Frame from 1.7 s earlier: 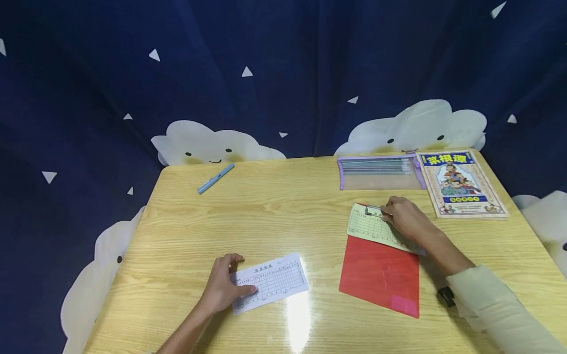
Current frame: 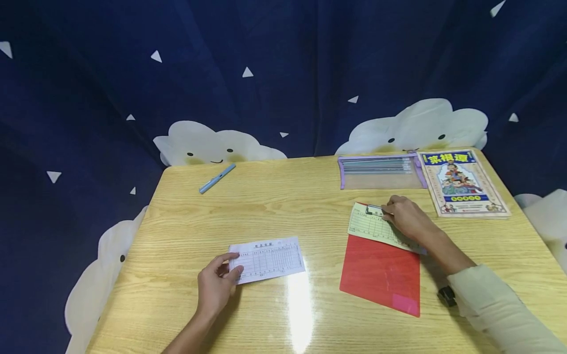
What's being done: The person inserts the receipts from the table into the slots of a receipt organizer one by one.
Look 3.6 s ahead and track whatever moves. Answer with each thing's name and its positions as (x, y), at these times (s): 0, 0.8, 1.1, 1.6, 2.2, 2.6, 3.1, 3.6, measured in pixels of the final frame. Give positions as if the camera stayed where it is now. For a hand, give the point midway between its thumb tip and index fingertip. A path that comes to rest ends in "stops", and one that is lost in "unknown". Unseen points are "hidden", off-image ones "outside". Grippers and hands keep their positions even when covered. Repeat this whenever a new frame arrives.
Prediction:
white paper receipt: (267, 261) (314, 228) (343, 236) (371, 238) (384, 237) (384, 237) (385, 235) (387, 233)
left hand: (242, 261) (290, 227) (320, 227) (345, 227) (359, 230) (360, 230) (361, 228) (363, 224)

